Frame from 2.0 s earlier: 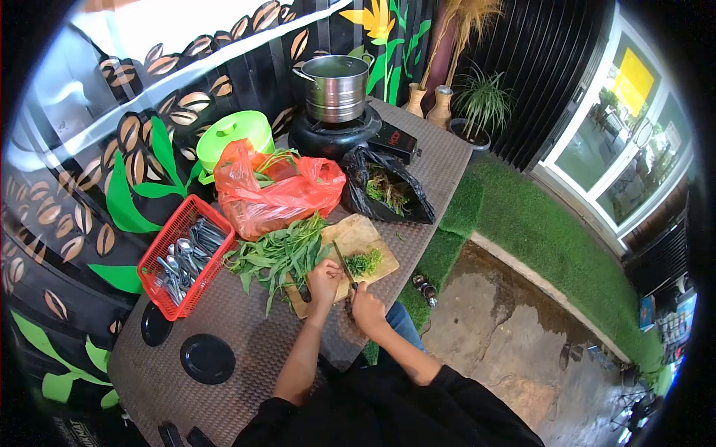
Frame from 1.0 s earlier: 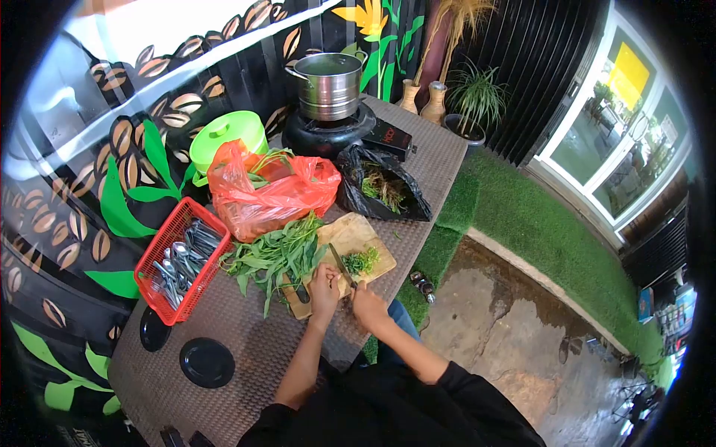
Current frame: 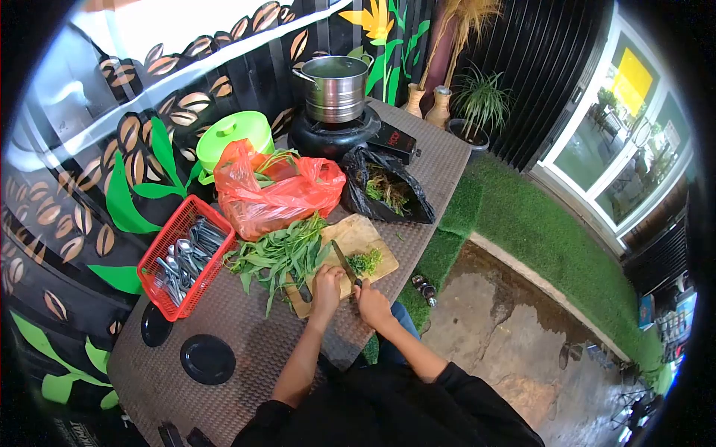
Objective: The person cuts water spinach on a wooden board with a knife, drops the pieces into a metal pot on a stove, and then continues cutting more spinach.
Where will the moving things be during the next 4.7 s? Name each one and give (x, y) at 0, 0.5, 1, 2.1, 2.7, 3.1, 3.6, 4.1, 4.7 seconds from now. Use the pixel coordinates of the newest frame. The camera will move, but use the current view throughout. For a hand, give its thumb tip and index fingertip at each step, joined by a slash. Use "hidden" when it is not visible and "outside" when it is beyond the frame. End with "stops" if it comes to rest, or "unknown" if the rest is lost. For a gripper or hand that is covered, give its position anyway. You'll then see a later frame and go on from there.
kitchen knife with black handle: (347, 267) (348, 267) (345, 264) (342, 270) (342, 265) (344, 271) (339, 264) (338, 269) (371, 253)
right hand: (355, 285)/(366, 286) (358, 282)/(368, 283) (353, 284)/(364, 283) (346, 289)/(357, 290) (350, 283)/(361, 285) (349, 290)/(361, 291) (344, 285)/(356, 286) (347, 289)/(358, 290) (384, 271)/(389, 273)

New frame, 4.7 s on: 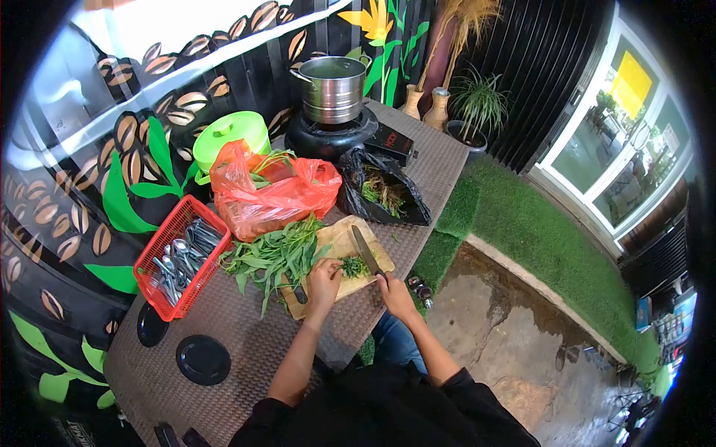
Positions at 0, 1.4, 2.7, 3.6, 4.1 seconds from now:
kitchen knife with black handle: (367, 255) (355, 247) (345, 48) (346, 53) (349, 54)
pile of chopped water spinach: (355, 266) (351, 255) (334, 54) (344, 75) (344, 75)
left hand: (341, 269)/(339, 263) (357, 261)/(348, 241) (334, 50)/(332, 49) (336, 62)/(337, 59) (334, 67)/(333, 63)
right hand: (379, 273)/(385, 275) (368, 266)/(371, 270) (351, 50)/(359, 54) (353, 55)/(360, 63) (356, 56)/(364, 63)

